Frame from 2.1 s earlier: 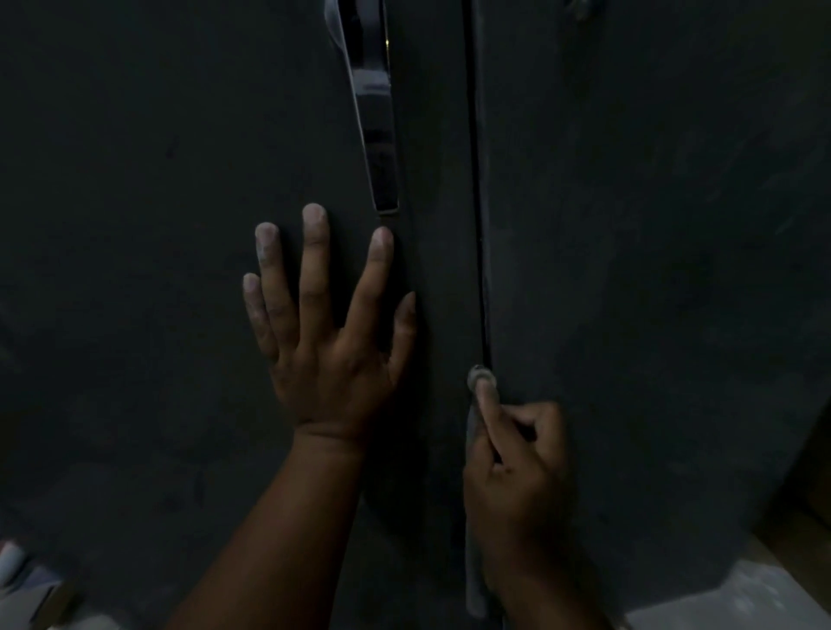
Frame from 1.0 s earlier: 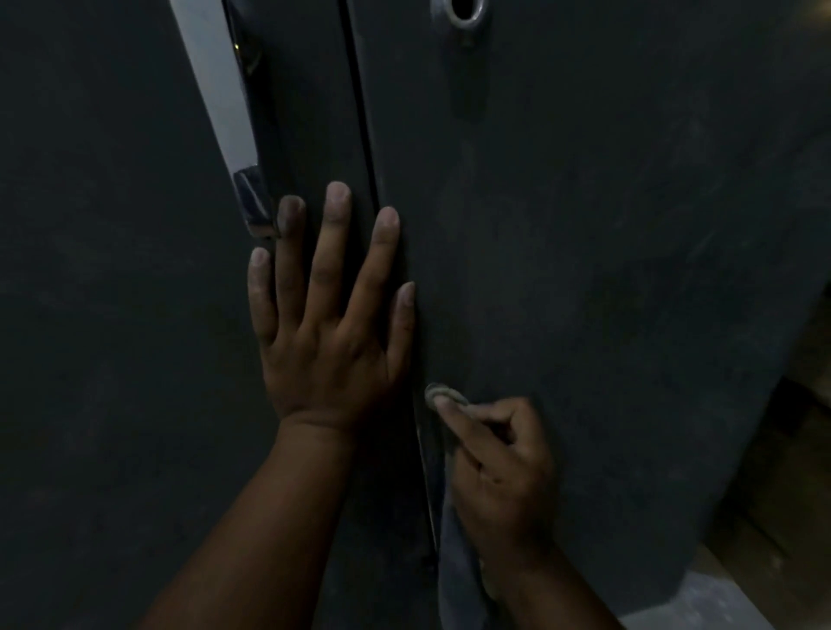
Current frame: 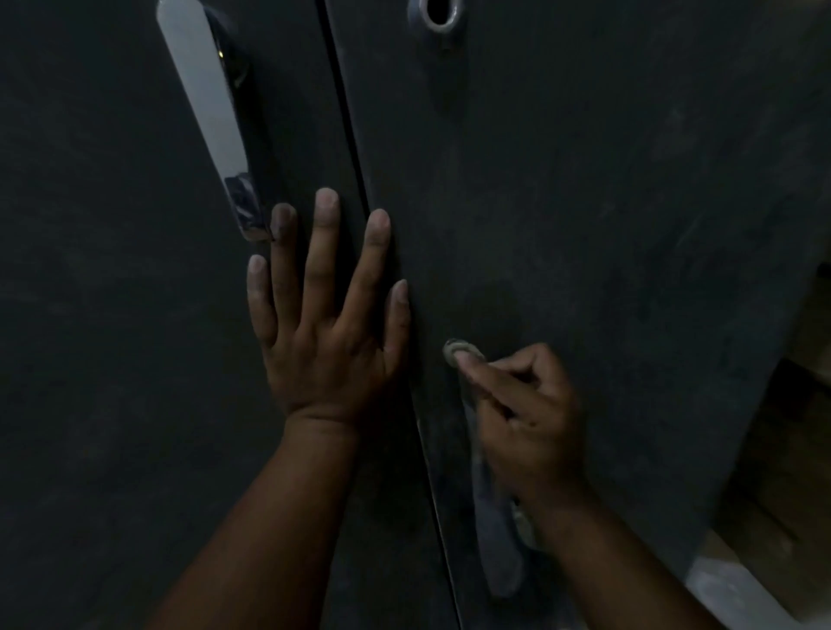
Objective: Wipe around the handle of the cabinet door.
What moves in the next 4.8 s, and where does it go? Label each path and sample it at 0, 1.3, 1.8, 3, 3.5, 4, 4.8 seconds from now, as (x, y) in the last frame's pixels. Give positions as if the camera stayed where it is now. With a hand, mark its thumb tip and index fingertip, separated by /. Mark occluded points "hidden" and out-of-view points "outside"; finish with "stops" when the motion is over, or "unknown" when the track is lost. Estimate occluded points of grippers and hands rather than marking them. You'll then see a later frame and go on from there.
gray and green cleaning cloth: (486, 487) (545, 459) (577, 463) (648, 396) (679, 389) (711, 392) (721, 285)
left hand: (388, 282)/(358, 216) (406, 286)/(367, 210) (488, 302)/(476, 229) (598, 235)/(591, 156) (639, 228)/(638, 153) (642, 237)/(638, 166) (655, 255)/(665, 186)
right hand: (475, 368)/(472, 344) (557, 326)/(552, 313) (590, 340)/(585, 324) (692, 282)/(697, 268) (708, 285)/(715, 268) (737, 300)/(744, 286) (736, 268)/(746, 241)

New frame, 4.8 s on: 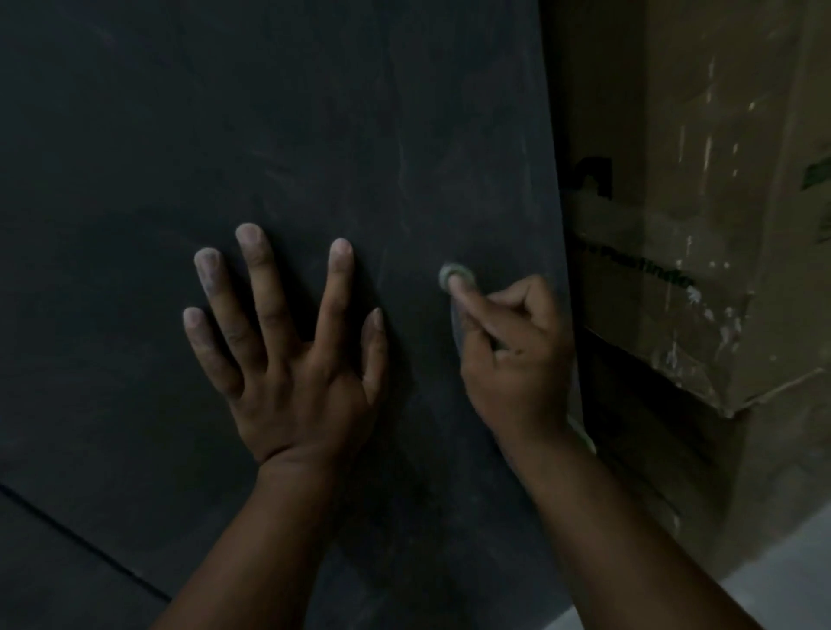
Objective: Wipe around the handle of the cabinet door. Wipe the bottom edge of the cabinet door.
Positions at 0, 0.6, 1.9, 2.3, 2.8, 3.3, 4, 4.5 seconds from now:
gray and green cleaning cloth: (458, 325) (532, 434) (536, 442) (522, 487) (521, 511) (541, 497) (519, 476) (539, 481)
left hand: (367, 313)/(328, 246) (391, 301)/(351, 237) (419, 297)/(381, 234) (445, 339)/(415, 288) (508, 438)/(499, 411) (487, 408)/(486, 394) (474, 366)/(481, 359) (495, 388)/(508, 376)
right hand: (473, 300)/(464, 275) (555, 334)/(565, 314) (548, 338)/(553, 320) (523, 428)/(527, 410) (521, 437)/(516, 424) (531, 420)/(517, 402) (563, 360)/(558, 347) (565, 366)/(559, 352)

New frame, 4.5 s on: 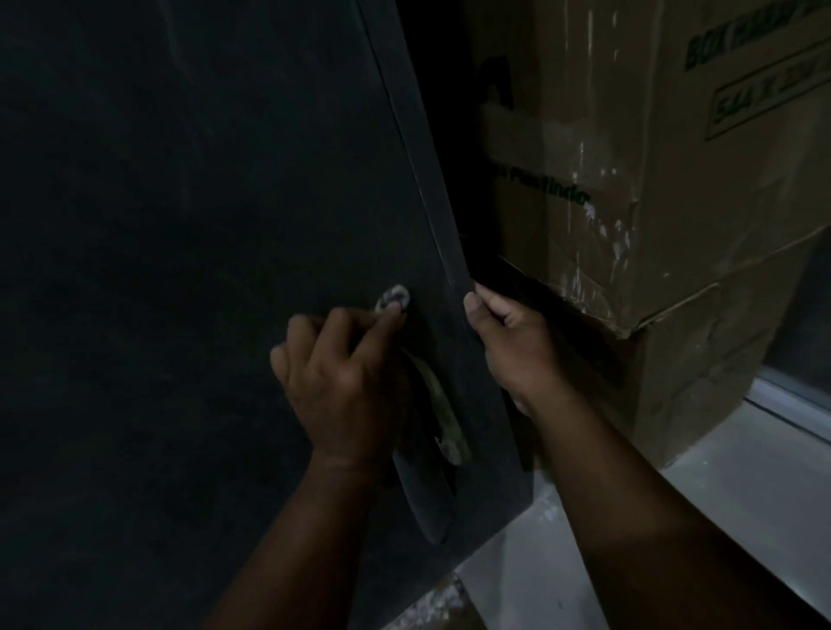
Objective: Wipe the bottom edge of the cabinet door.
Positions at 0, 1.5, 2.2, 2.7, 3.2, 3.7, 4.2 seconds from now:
gray and green cleaning cloth: (421, 418) (487, 428) (457, 439) (385, 481) (350, 498) (316, 491) (334, 476)
left hand: (374, 325)/(387, 311) (454, 369)/(458, 346) (412, 386)/(418, 361) (337, 422)/(347, 392) (302, 449)/(311, 416) (255, 433)/(269, 403) (278, 398)/(293, 372)
right hand: (465, 299)/(465, 286) (479, 317)/(469, 300) (464, 328)/(475, 300) (438, 327)/(483, 292) (368, 352)/(434, 306) (349, 323)/(409, 268) (350, 325)/(408, 267)

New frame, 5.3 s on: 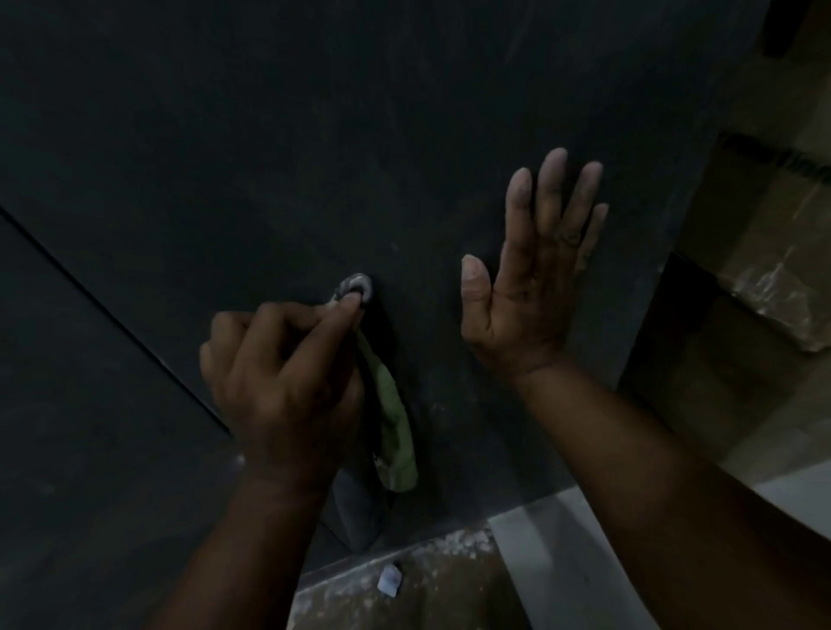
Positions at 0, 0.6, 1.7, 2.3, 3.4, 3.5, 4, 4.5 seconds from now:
gray and green cleaning cloth: (379, 409) (362, 407) (333, 419) (392, 416) (240, 441) (240, 445) (204, 475) (226, 447)
left hand: (321, 316)/(336, 297) (292, 313)/(299, 298) (281, 288)/(297, 273) (343, 328)/(359, 307) (168, 337)/(173, 321) (166, 348)/(174, 330) (176, 395)/(170, 380) (6, 285)/outside
right hand: (476, 245)/(531, 172) (456, 253)/(502, 179) (408, 278)/(439, 215) (418, 289)/(438, 225) (380, 302)/(425, 247) (379, 304)/(423, 250) (232, 426)/(242, 370) (218, 312)/(235, 282)

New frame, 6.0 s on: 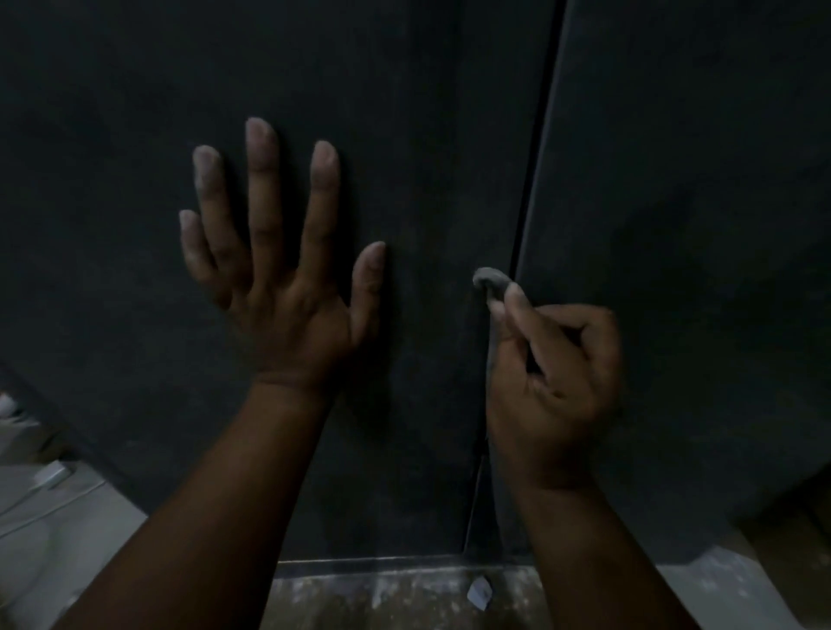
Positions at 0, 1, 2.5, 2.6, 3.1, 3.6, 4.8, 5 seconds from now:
gray and green cleaning cloth: (492, 435) (467, 417) (417, 457) (395, 442) (366, 448) (317, 446) (231, 528) (231, 474)
left hand: (357, 239)/(299, 157) (335, 263)/(257, 189) (279, 291)/(187, 225) (262, 290)/(172, 228) (253, 295)/(166, 232) (198, 304)/(103, 245) (124, 325)/(39, 279) (122, 326)/(28, 276)
right hand: (511, 313)/(520, 301) (499, 270)/(498, 258) (434, 322)/(435, 307) (404, 308)/(409, 294) (378, 292)/(376, 275) (332, 286)/(332, 267) (211, 375)/(201, 363) (245, 361)/(233, 350)

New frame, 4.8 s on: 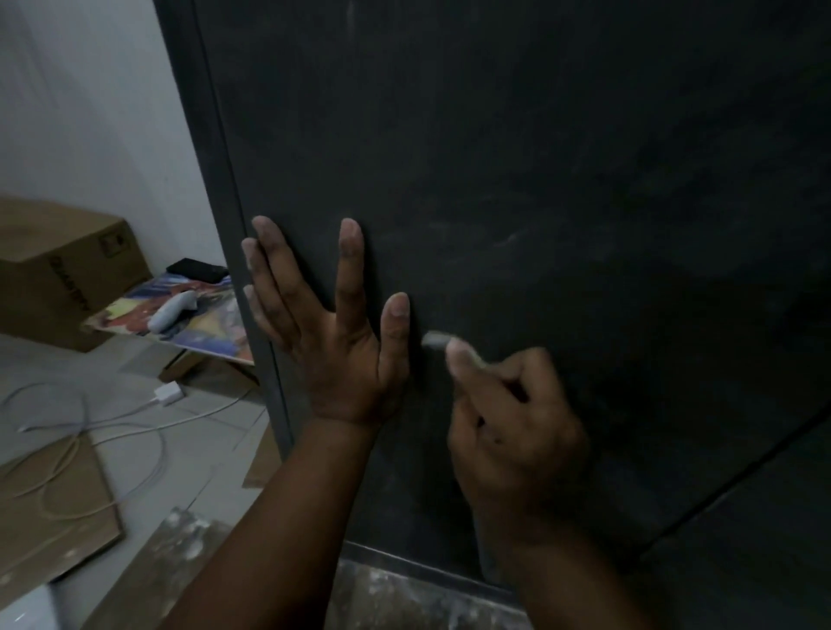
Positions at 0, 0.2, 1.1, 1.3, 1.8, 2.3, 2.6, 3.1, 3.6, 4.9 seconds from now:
gray and green cleaning cloth: (483, 539) (481, 476) (403, 466) (369, 498) (345, 532) (310, 495) (310, 470) (271, 510) (288, 536) (320, 519)
left hand: (394, 285)/(336, 220) (393, 286)/(344, 215) (352, 301)/(306, 236) (339, 301)/(287, 235) (263, 289)/(220, 248) (230, 279)/(267, 263) (219, 278)/(276, 274) (237, 337)/(283, 329) (242, 351)/(279, 344) (260, 360)/(272, 336)
right hand: (469, 361)/(456, 344) (507, 355)/(499, 339) (440, 340)/(435, 319) (377, 317)/(377, 300) (357, 323)/(352, 305) (317, 314)/(316, 299) (332, 341)/(335, 327) (285, 375)/(285, 375) (289, 418)/(302, 414) (342, 400)/(346, 386)

